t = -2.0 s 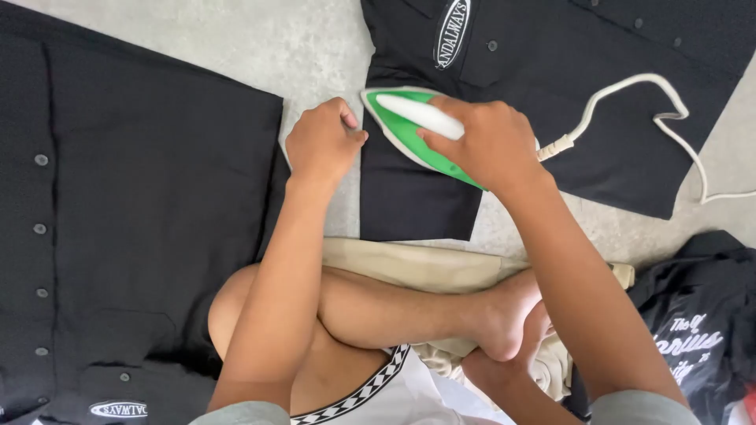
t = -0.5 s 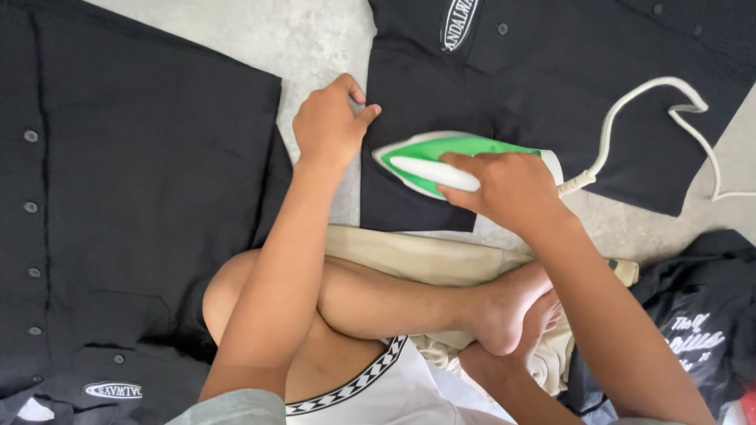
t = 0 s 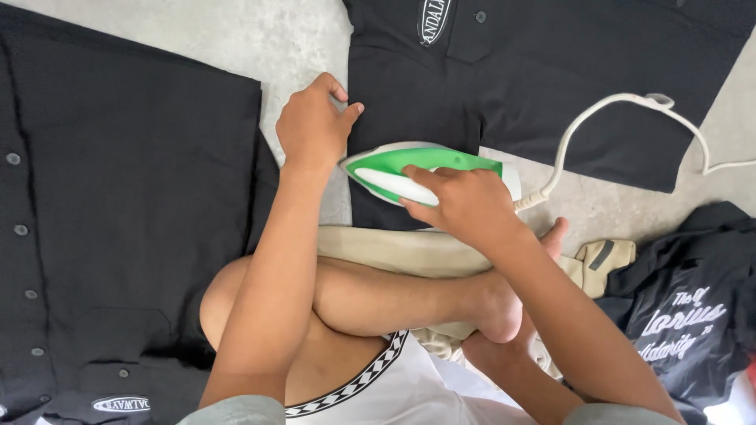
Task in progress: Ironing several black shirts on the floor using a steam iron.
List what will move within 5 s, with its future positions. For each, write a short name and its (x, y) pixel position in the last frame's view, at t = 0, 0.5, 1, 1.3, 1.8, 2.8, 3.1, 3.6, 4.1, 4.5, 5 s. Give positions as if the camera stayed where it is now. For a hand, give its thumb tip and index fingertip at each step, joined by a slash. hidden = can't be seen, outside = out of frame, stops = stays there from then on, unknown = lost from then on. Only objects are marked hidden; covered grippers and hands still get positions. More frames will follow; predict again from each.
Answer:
green and white steam iron: (432, 181) (422, 189) (477, 148) (472, 109) (437, 80) (498, 77) (455, 85) (423, 48) (504, 48) (527, 2) (477, 6)
left hand: (354, 110)/(340, 107) (354, 117)/(341, 110) (352, 113)/(340, 104) (353, 128)/(338, 95) (349, 134)/(332, 69) (357, 139)/(346, 76) (357, 138)/(346, 76) (351, 141)/(342, 74) stops
right hand: (408, 201)/(414, 169) (403, 217)/(399, 190) (471, 155)/(479, 124) (459, 121)/(464, 89) (426, 76)/(436, 41) (479, 53)/(497, 29) (439, 64)/(457, 39) (412, 14)/outside (502, 18)/outside outside outside

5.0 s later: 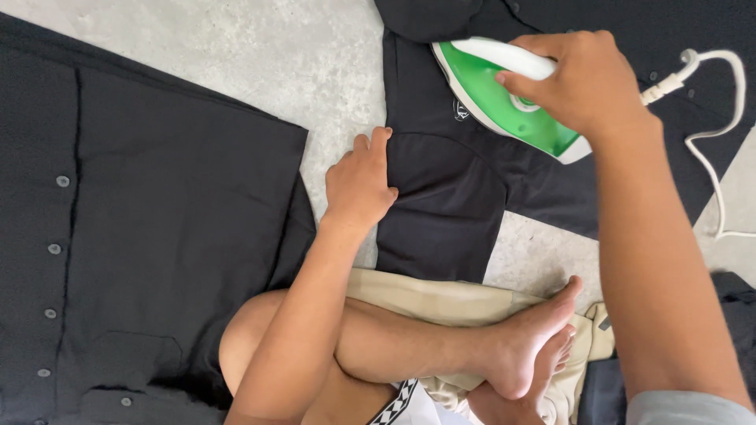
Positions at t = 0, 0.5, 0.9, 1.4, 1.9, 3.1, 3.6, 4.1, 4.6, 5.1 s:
green and white steam iron: (516, 98) (482, 87) (468, 78) (458, 82) (453, 89) (455, 96) (449, 106) (452, 108) (447, 103) (493, 132)
left hand: (384, 193)/(386, 135) (384, 194)/(387, 137) (382, 193)/(387, 135) (382, 194)/(385, 136) (386, 183)/(397, 134) (423, 197)/(414, 156) (425, 199)/(415, 159) (425, 200)/(416, 161) (423, 199)/(414, 160) (422, 193)/(414, 162)
right hand: (516, 81)/(521, 47) (479, 68)/(484, 39) (462, 57)/(486, 36) (451, 65)/(478, 45) (439, 77)/(462, 53) (431, 82)/(472, 71) (424, 112)/(460, 84) (426, 113)/(467, 92) (422, 113)/(454, 84) (479, 121)/(512, 113)

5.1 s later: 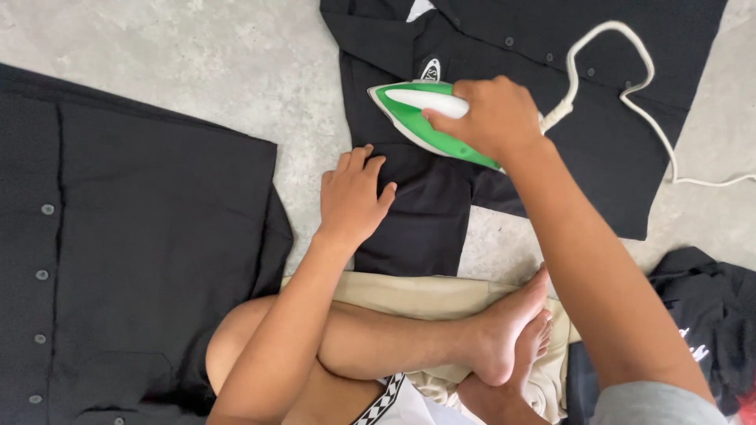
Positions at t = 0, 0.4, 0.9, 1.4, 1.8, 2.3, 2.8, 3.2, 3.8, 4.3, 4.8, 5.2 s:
green and white steam iron: (446, 123) (432, 127) (448, 133) (462, 136) (462, 114) (472, 99) (473, 108) (475, 112) (459, 96) (471, 101) (506, 121) (516, 125)
right hand: (431, 114)/(462, 105) (410, 122)/(443, 110) (430, 132)/(458, 119) (450, 120)/(483, 123) (453, 88)/(481, 89) (472, 60)/(500, 73) (469, 68)/(498, 73) (473, 76)/(498, 87) (452, 62)/(482, 70) (468, 58)/(493, 69) (505, 84)/(526, 97) (520, 92)/(538, 106)

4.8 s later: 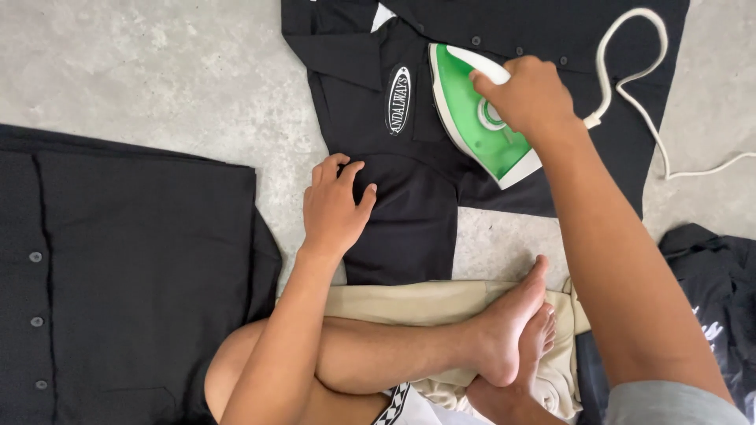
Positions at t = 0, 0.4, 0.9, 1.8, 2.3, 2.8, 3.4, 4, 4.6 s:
green and white steam iron: (484, 116) (495, 119) (516, 146) (513, 128) (525, 114) (508, 107) (497, 118) (558, 175) (568, 191)
left hand: (370, 189)/(358, 167) (370, 189)/(358, 167) (373, 187)/(362, 169) (371, 187)/(361, 166) (370, 185)/(361, 164) (369, 185)/(359, 164) (362, 188)/(355, 166) (370, 179)/(355, 159) (422, 241)/(419, 195)
right hand: (478, 79)/(502, 90) (495, 85)/(516, 97) (508, 127)/(535, 137) (503, 113)/(531, 112) (520, 98)/(552, 93) (496, 91)/(526, 79) (497, 89)/(518, 99) (561, 154)/(575, 162) (571, 173)/(593, 164)

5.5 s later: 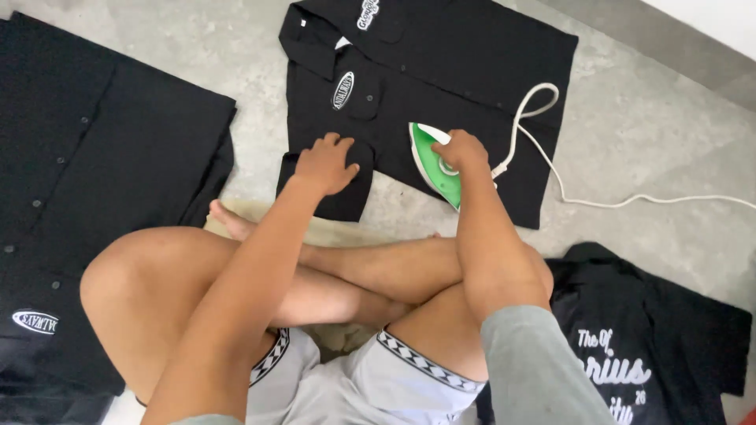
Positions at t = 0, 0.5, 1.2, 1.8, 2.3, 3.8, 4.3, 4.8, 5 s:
green and white steam iron: (443, 164) (437, 149) (401, 134) (410, 133) (424, 142) (442, 159) (474, 165) (473, 165) (477, 157)
left hand: (354, 167)/(349, 143) (358, 167)/(358, 147) (359, 169)/(356, 141) (364, 160)/(359, 135) (364, 157)/(360, 136) (372, 152)/(371, 145) (386, 153)/(373, 149) (394, 165)/(384, 161) (394, 163)/(383, 159)
right hand: (435, 145)/(448, 147) (428, 129)/(441, 137) (381, 121)/(404, 126) (392, 122)/(415, 126) (407, 133)/(430, 136) (422, 156)/(444, 162) (453, 159)/(471, 164) (453, 158)/(466, 163) (461, 142)/(477, 154)

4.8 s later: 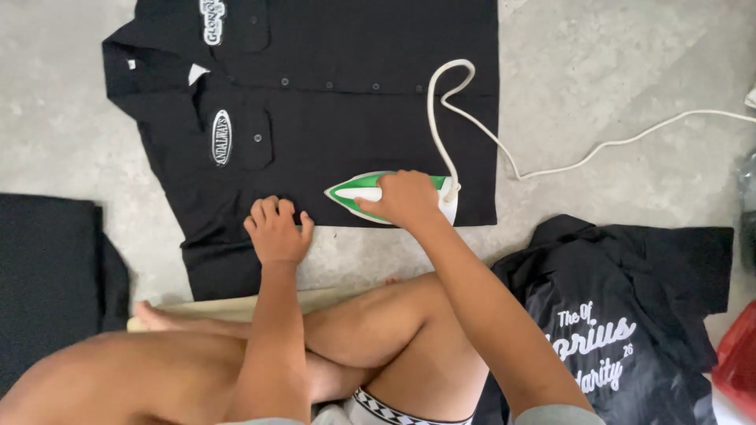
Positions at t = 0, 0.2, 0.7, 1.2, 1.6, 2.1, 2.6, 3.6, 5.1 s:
green and white steam iron: (390, 197) (392, 188) (375, 165) (374, 152) (380, 145) (380, 141) (384, 128) (367, 130) (453, 133)
left hand: (306, 215)/(290, 216) (303, 214)/(287, 216) (295, 208)/(280, 211) (294, 209)/(280, 213) (297, 213)/(282, 216) (298, 217)/(287, 215) (298, 212)/(287, 209) (296, 210)/(283, 214) (373, 223)/(373, 205)
right hand: (359, 203)/(385, 191) (363, 181)/(396, 177) (345, 159)/(382, 155) (345, 152)/(381, 142) (352, 144)/(387, 138) (356, 145)/(388, 133) (358, 136)/(391, 125) (341, 126)/(371, 126) (428, 131)/(455, 121)

